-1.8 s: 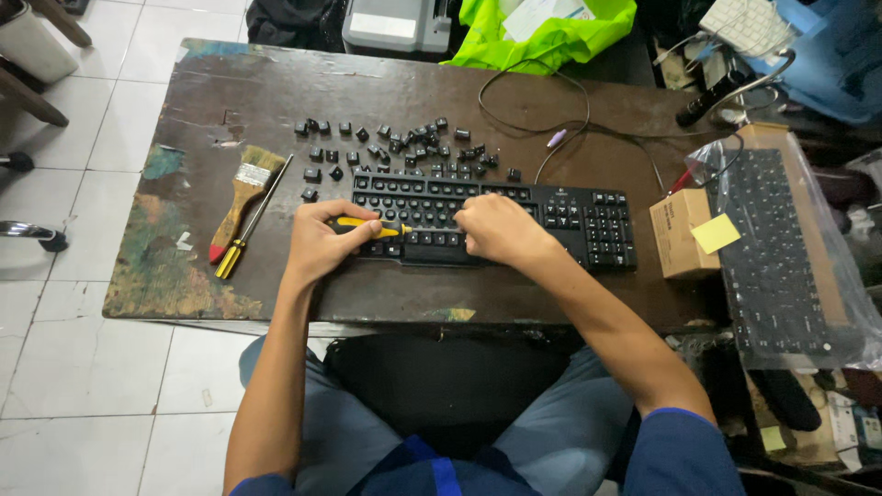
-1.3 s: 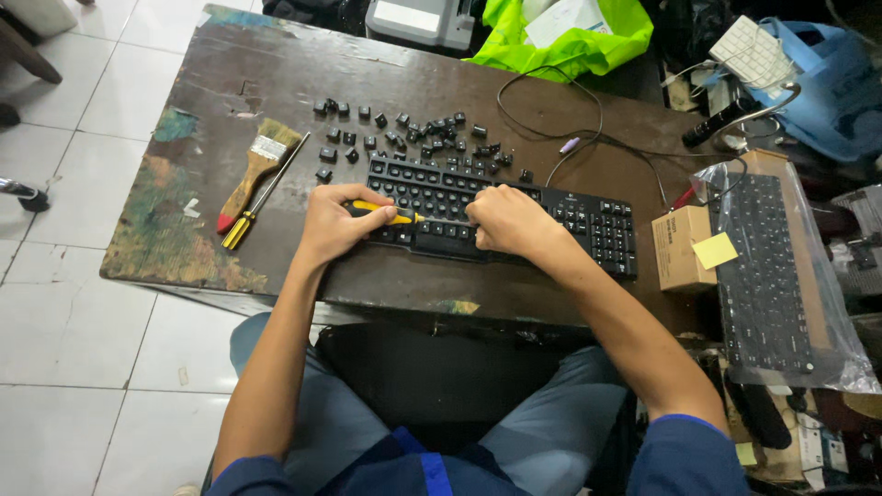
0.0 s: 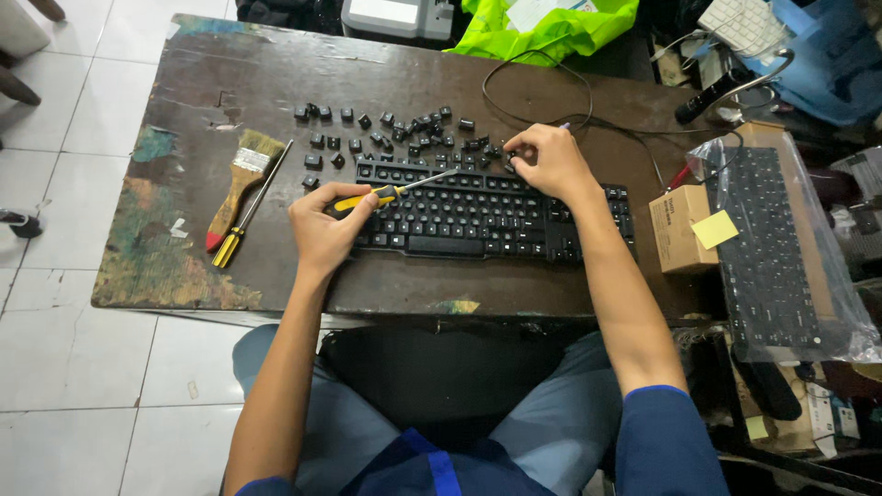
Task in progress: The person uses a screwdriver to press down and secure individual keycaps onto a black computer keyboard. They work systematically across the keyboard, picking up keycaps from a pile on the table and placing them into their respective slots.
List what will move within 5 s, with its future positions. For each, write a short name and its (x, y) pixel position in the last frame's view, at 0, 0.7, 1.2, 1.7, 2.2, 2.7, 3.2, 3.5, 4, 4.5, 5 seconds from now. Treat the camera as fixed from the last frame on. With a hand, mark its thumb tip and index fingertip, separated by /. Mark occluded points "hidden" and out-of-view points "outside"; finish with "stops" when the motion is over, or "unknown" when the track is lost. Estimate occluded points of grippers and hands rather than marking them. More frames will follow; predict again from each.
yellow and black flathead screwdriver: (391, 193) (356, 166) (352, 164) (352, 165) (352, 163) (351, 167) (347, 165) (365, 170) (408, 212) (410, 218) (405, 219)
black keyboard with missing keycaps: (493, 218) (492, 218) (496, 237) (491, 225) stops
left hand: (372, 195)/(365, 186) (336, 177)/(328, 171) (327, 174)/(319, 170) (328, 174)/(320, 169) (327, 174)/(320, 167) (327, 177)/(320, 171) (324, 179)/(316, 175) (346, 188)/(329, 173) (384, 220)/(382, 199) (391, 220)/(389, 206) (384, 217)/(381, 202)
right hand: (512, 162)/(509, 150) (471, 183)/(467, 173) (460, 188)/(453, 184) (444, 148)/(427, 142) (404, 161)/(384, 155) (432, 290)/(430, 210) (423, 256)/(429, 185) (505, 215)/(499, 207) (485, 227)/(479, 216) stops

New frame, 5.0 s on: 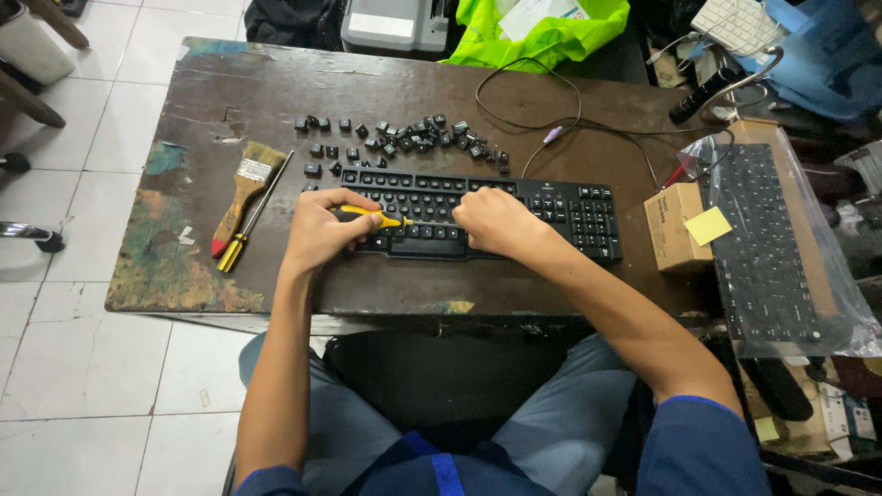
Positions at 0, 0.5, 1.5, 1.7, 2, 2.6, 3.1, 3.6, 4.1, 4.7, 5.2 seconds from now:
yellow and black flathead screwdriver: (397, 222) (397, 222) (397, 229) (398, 232) (400, 229) (376, 209) (346, 186) (349, 188) (407, 215) (412, 226) (449, 230)
left hand: (377, 220)/(374, 206) (378, 224)/(373, 210) (378, 231)/(378, 217) (374, 240)/(377, 226) (379, 235)/(382, 225) (350, 215)/(349, 206) (327, 202)/(321, 194) (327, 202)/(324, 191) (391, 216)/(379, 202) (400, 226)/(390, 219) (452, 222)/(440, 220)
right hand: (477, 228)/(474, 221) (477, 225)/(472, 216) (474, 230)/(470, 219) (475, 226)/(471, 218) (477, 227)/(472, 219) (486, 215)/(477, 204) (451, 169)/(446, 160) (468, 184)/(466, 176) (487, 231)/(487, 219) (487, 229)/(484, 216) (488, 219)/(481, 219)

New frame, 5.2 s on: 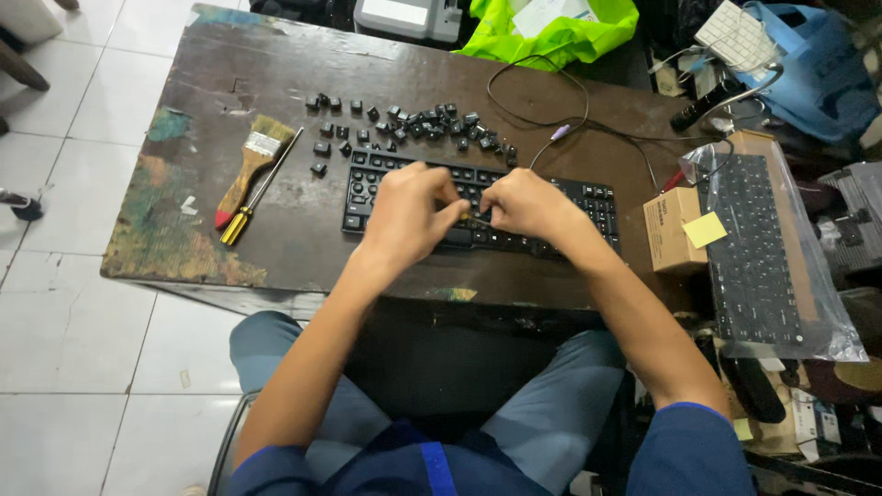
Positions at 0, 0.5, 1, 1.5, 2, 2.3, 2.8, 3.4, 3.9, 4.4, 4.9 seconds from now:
yellow and black flathead screwdriver: (462, 215) (419, 219) (412, 213) (384, 197) (358, 177) (354, 171) (451, 234) (443, 235) (444, 238) (455, 240) (466, 263)
left hand: (464, 207)/(454, 205) (404, 211)/(392, 208) (395, 209)/(384, 205) (359, 193)/(348, 192) (330, 181)/(324, 189) (322, 181)/(317, 190) (436, 241)/(434, 227) (426, 238)/(424, 225) (429, 239)/(425, 226) (436, 244)/(434, 233) (458, 278)/(457, 271)
right hand: (495, 210)/(488, 210) (506, 171)/(499, 164) (484, 158)/(480, 156) (475, 153)/(477, 150) (491, 193)/(480, 181) (496, 206)/(483, 191) (508, 232)/(508, 222) (499, 232)/(504, 222) (503, 229)/(507, 224) (505, 231)/(507, 227) (504, 235)/(502, 231)

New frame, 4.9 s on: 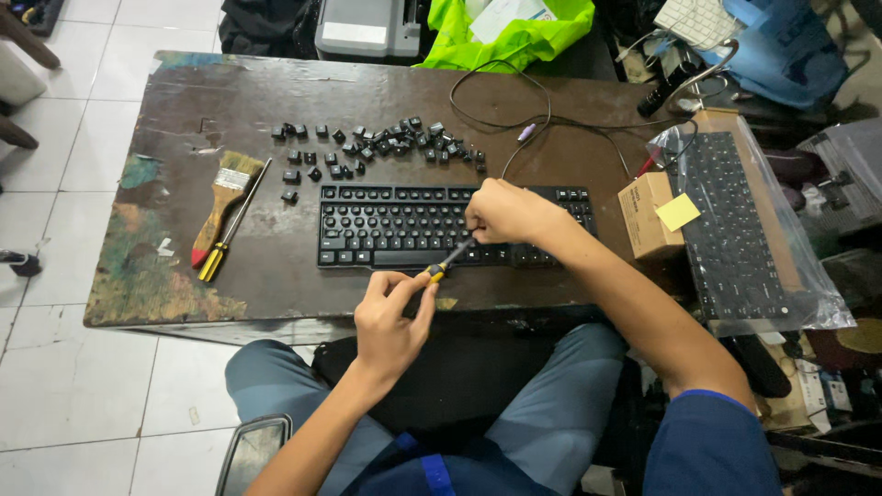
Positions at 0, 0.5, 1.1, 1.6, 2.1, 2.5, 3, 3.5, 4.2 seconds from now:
yellow and black flathead screwdriver: (437, 270) (435, 263) (425, 268) (422, 272) (435, 275) (329, 188) (335, 196) (318, 191) (399, 233)
left hand: (430, 285)/(428, 279) (431, 280)/(434, 273) (416, 284)/(416, 277) (412, 288)/(409, 279) (423, 299)/(422, 291) (321, 213)/(314, 209) (329, 217)/(321, 215) (305, 218)/(298, 214) (383, 249)/(376, 230)
right hand: (479, 237)/(477, 233) (475, 239)/(472, 231) (480, 234)/(477, 226) (480, 236)/(478, 231) (483, 231)/(479, 225) (469, 183)/(471, 171) (455, 165)/(455, 159) (471, 204)/(460, 183) (505, 235)/(497, 228)

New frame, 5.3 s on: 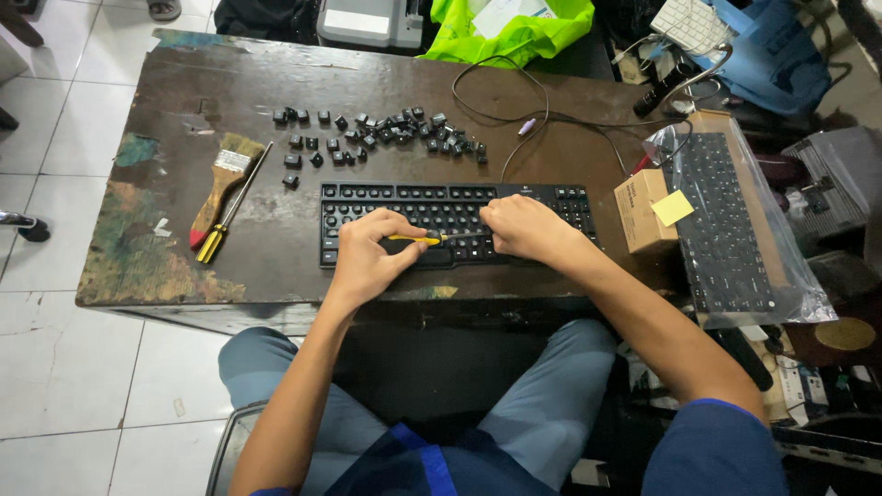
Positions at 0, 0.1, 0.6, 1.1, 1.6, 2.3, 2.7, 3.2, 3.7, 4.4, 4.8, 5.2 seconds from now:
yellow and black flathead screwdriver: (438, 238) (435, 240) (437, 247) (444, 242) (442, 244) (439, 240) (438, 244) (440, 246) (440, 245) (438, 243) (439, 244) (459, 227)
left hand: (423, 244)/(424, 232) (418, 244)/(418, 233) (424, 260)/(427, 239) (437, 249)/(440, 233) (428, 254)/(430, 238) (423, 253)/(428, 237) (421, 255)/(424, 240) (426, 256)/(429, 243) (425, 257)/(428, 245) (422, 254)/(424, 239) (425, 253)/(427, 239) (456, 228)/(459, 221)

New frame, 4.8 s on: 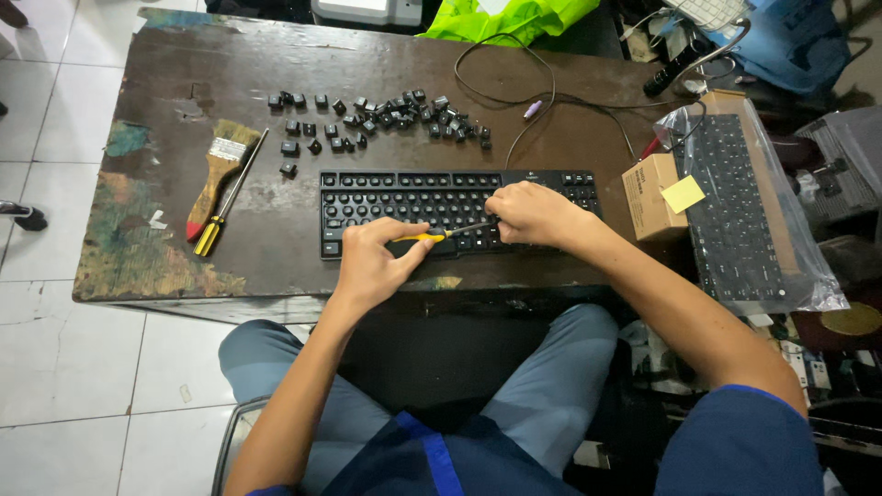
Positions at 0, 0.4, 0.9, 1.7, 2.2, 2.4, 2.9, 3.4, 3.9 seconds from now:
yellow and black flathead screwdriver: (442, 234) (463, 216) (443, 239) (451, 252) (473, 259) (479, 266) (390, 207) (383, 209) (309, 176)
wide black keycap: hidden hidden (504, 217) (504, 217) (504, 217) (505, 214) (489, 151) (473, 143) (476, 145)
left hand: (429, 244)/(430, 229) (460, 217)/(463, 210) (429, 249)/(431, 236) (436, 271)/(439, 257) (470, 280)/(468, 264) (479, 296)/(477, 276) (384, 234)/(378, 222) (380, 235)/(373, 223) (297, 203)/(282, 194)
right hand: (505, 223)/(500, 214) (504, 223)/(501, 214) (501, 224)/(495, 211) (500, 224)/(494, 213) (502, 223)/(494, 213) (506, 220)/(499, 208) (488, 160)/(481, 146) (483, 142)/(480, 127) (532, 182)/(522, 172)

